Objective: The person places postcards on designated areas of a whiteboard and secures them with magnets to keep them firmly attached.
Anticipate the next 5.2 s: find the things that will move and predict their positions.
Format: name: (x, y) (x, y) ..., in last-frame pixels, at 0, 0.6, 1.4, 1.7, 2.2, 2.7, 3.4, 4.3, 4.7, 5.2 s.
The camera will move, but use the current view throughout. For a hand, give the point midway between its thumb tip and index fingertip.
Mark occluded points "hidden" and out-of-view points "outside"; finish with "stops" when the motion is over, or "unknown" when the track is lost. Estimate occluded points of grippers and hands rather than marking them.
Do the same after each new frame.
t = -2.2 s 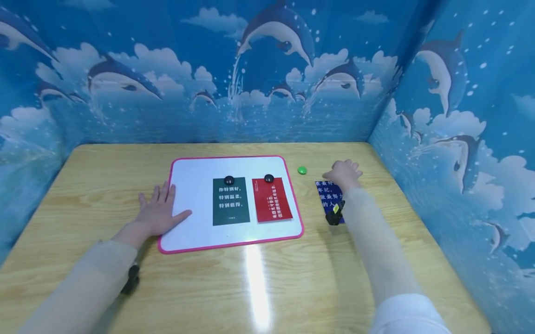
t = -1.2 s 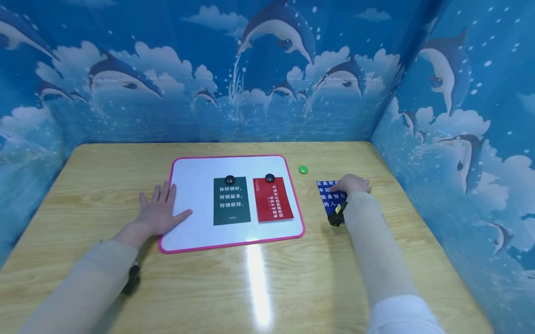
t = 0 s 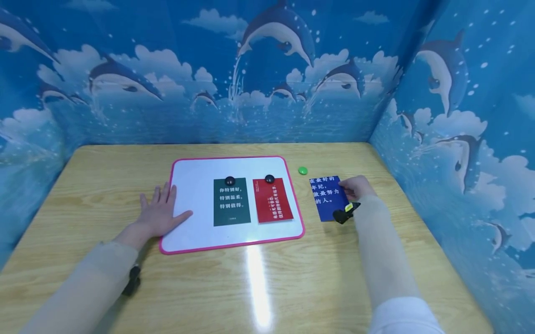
blue postcard: (329, 198) (329, 195) (326, 186) (321, 183) (305, 177) (278, 181) (224, 191) (200, 201) (197, 203) (193, 206)
right hand: (340, 186) (339, 181) (339, 174) (334, 171) (317, 165) (289, 166) (236, 173) (213, 183) (210, 184) (210, 186)

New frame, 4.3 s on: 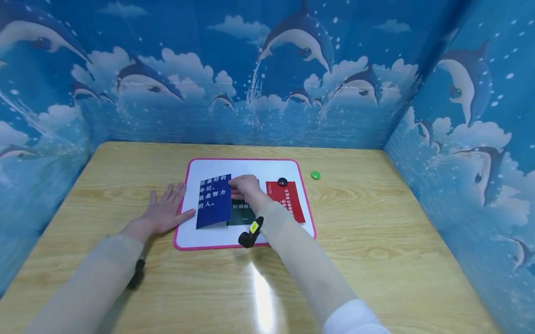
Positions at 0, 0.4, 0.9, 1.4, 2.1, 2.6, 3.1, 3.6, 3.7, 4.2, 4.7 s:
right hand: (228, 183) (225, 184) (225, 186) (247, 168) (318, 167) (321, 176) stops

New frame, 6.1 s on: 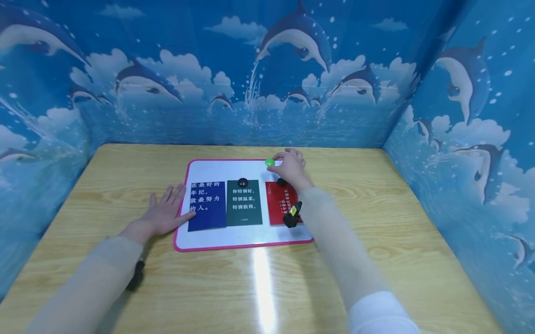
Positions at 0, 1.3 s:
green round magnet: (270, 162) (214, 180)
right hand: (270, 164) (213, 181)

